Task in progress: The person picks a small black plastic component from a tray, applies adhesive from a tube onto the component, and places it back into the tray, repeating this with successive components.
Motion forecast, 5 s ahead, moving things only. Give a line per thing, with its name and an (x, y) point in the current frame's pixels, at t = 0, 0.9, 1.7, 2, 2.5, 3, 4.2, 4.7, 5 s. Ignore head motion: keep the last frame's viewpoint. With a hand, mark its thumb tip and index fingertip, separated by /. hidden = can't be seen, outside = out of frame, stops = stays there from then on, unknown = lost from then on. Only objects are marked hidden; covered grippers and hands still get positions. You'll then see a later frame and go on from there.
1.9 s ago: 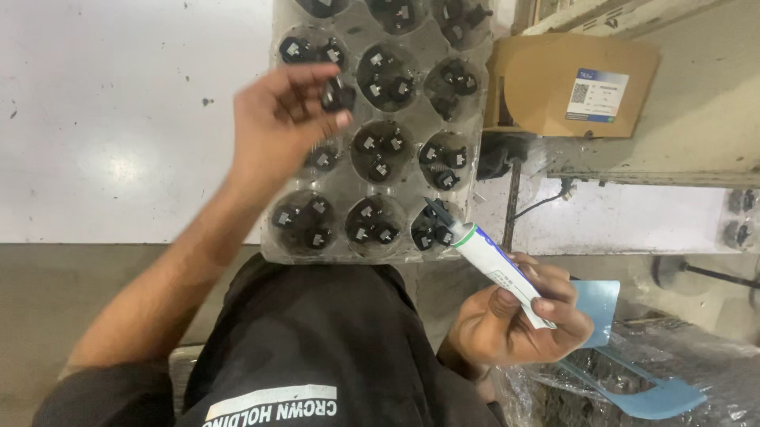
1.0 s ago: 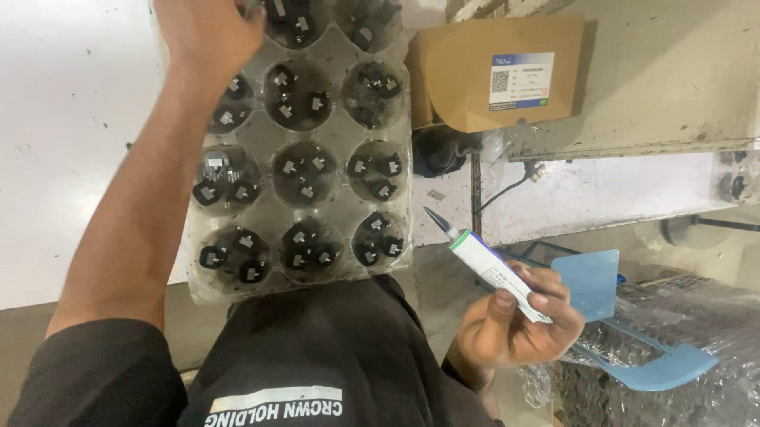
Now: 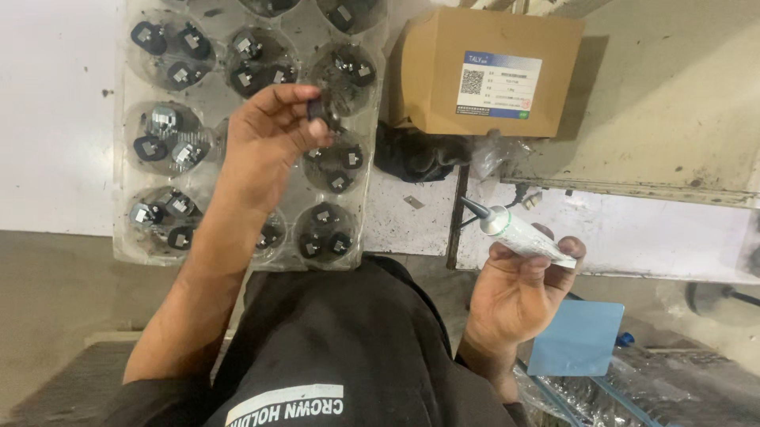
white and blue adhesive tube: (520, 235) (506, 301) (503, 298) (499, 296) (520, 294) (512, 283) (541, 286) (583, 281) (580, 280)
small black plastic component: (321, 111) (411, 237) (411, 230) (410, 226) (438, 242) (432, 234) (362, 103) (365, 109) (365, 109)
small black plastic component: (346, 62) (346, 62) (346, 62) (346, 62) (346, 62) (346, 62) (346, 62) (349, 72) (351, 77)
left hand: (319, 125)/(312, 95) (405, 250)/(417, 202) (408, 249)/(418, 200) (412, 249)/(415, 197) (433, 259)/(445, 216) (423, 248)/(437, 212) (339, 105)/(361, 86) (360, 64)/(370, 51) (326, 87)/(357, 60)
right hand: (546, 259)/(566, 247) (521, 323)/(558, 333) (513, 313)/(548, 332) (512, 312)/(547, 331) (532, 313)/(568, 327) (524, 300)/(559, 318) (559, 307)/(591, 317) (603, 302)/(628, 311) (600, 297)/(630, 307)

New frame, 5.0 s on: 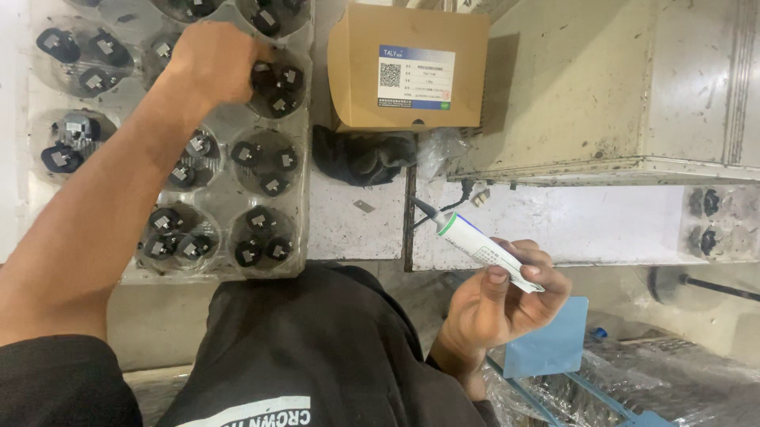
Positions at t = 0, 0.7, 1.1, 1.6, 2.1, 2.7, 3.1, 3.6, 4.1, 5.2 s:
white and blue adhesive tube: (482, 247) (444, 244) (425, 275) (414, 284) (405, 293) (418, 292) (421, 292) (416, 285) (455, 278) (460, 269)
small black plastic component: (262, 76) (280, 154) (302, 217) (305, 222) (303, 229) (316, 236) (334, 247) (328, 243) (243, 104) hidden
left hand: (240, 88)/(271, 61) (291, 176)/(256, 120) (312, 232)/(304, 186) (310, 240)/(310, 192) (315, 250)/(313, 196) (328, 259)/(324, 205) (339, 267)/(348, 222) (327, 255)/(345, 220) (260, 121)/(236, 82) (287, 84)/(282, 73)
right hand: (501, 261)/(529, 267) (462, 266)/(492, 258) (437, 293)/(476, 296) (420, 302)/(458, 315) (415, 305)/(445, 328) (434, 306)/(466, 323) (433, 306)/(466, 325) (428, 295)/(460, 312) (468, 297)/(499, 311) (475, 289)/(500, 299)

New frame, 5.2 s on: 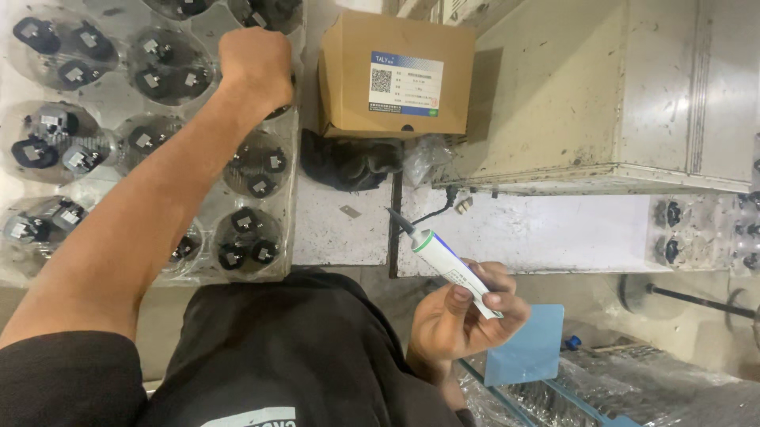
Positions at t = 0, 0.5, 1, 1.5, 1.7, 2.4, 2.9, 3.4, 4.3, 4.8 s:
white and blue adhesive tube: (450, 266) (452, 242) (414, 274) (404, 273) (404, 271) (406, 273) (420, 272) (416, 271) (462, 276) (442, 277)
small black plastic component: hidden (244, 86) (292, 208) (297, 205) (301, 206) (304, 204) (338, 223) (334, 224) (268, 64) (274, 78)
left hand: (277, 84)/(273, 73) (273, 107)/(271, 74) (312, 235)/(302, 179) (306, 227)/(302, 171) (309, 230)/(310, 172) (310, 234)/(310, 175) (333, 247)/(344, 199) (324, 243)/(341, 207) (278, 76)/(252, 59) (267, 60)/(237, 28)
right hand: (465, 286)/(489, 295) (475, 262)/(493, 254) (430, 290)/(463, 300) (420, 290)/(453, 304) (423, 280)/(455, 301) (419, 287)/(452, 305) (440, 285)/(468, 305) (432, 283)/(462, 303) (477, 295)/(506, 307) (457, 295)/(488, 308)

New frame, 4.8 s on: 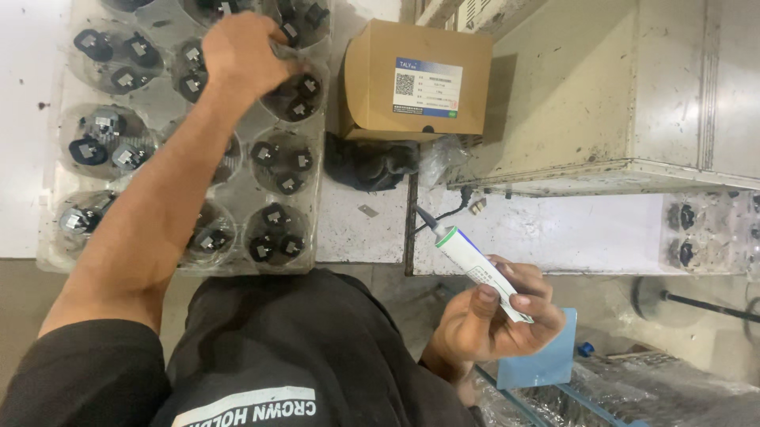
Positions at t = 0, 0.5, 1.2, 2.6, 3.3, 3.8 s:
white and blue adhesive tube: (477, 267) (380, 299) (242, 244) (60, 294) (65, 285) (99, 286)
small black plastic component: hidden hidden (134, 105) (78, 195) (92, 188) (119, 210)
left hand: (303, 68)/(276, 38) outside (78, 118)/(59, 76) outside (1, 221)/(3, 146) (1, 223)/(54, 186)
right hand: (492, 284)/(522, 295) (394, 316)/(420, 335) (253, 265)/(276, 249) (48, 317)/(87, 345) (59, 305)/(91, 334) (97, 306)/(118, 340)

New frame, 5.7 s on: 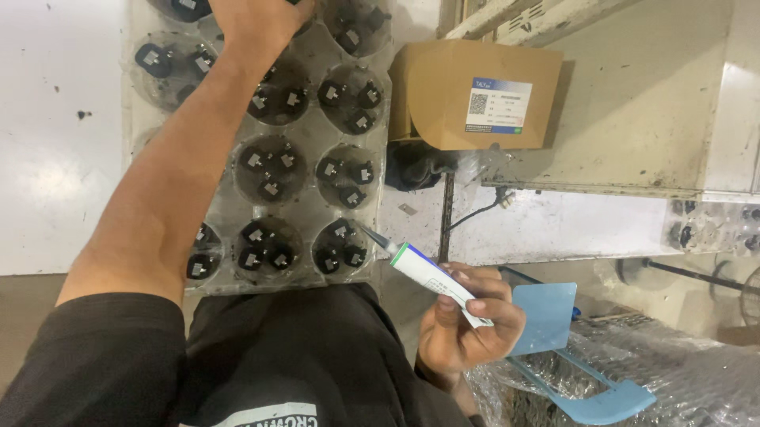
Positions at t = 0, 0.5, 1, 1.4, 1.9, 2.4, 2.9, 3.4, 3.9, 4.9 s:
white and blue adhesive tube: (432, 278) (455, 257) (441, 271) (388, 287) (304, 339) (269, 347) (266, 350) (273, 348) (275, 341) (400, 311)
small black plastic component: hidden hidden (260, 3) (211, 211) (89, 287) (62, 295) (52, 299) (74, 326) (64, 328) hidden
right hand: (448, 294)/(477, 303) (468, 272)/(498, 277) (462, 285)/(484, 279) (402, 306)/(435, 302) (313, 351)/(358, 376) (268, 361)/(311, 390) (267, 364)/(311, 391) (290, 357)/(319, 393) (284, 352)/(316, 385) (409, 328)/(441, 347)

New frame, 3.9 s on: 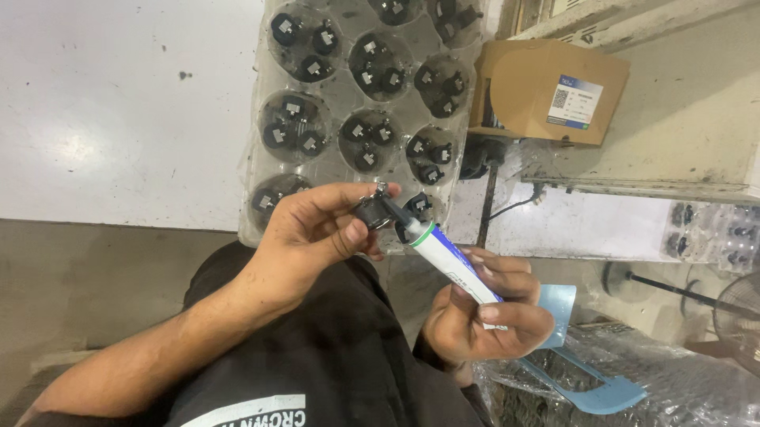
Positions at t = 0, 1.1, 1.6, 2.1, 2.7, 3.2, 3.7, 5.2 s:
white and blue adhesive tube: (452, 264) (527, 258) (536, 258) (528, 259) (484, 244) (460, 281) (461, 273) (486, 262)
small black plastic component: (374, 211) hidden hidden hidden outside outside hidden hidden
small black plastic component: (395, 11) (395, 11) hidden hidden (370, 155) (384, 191) (386, 191) (417, 200)
right hand: (463, 273)/(495, 299) (539, 271)/(565, 288) (547, 271)/(573, 287) (547, 274)/(567, 274) (506, 272)/(524, 258) (468, 294)/(505, 315) (469, 283)/(500, 305) (496, 271)/(522, 295)

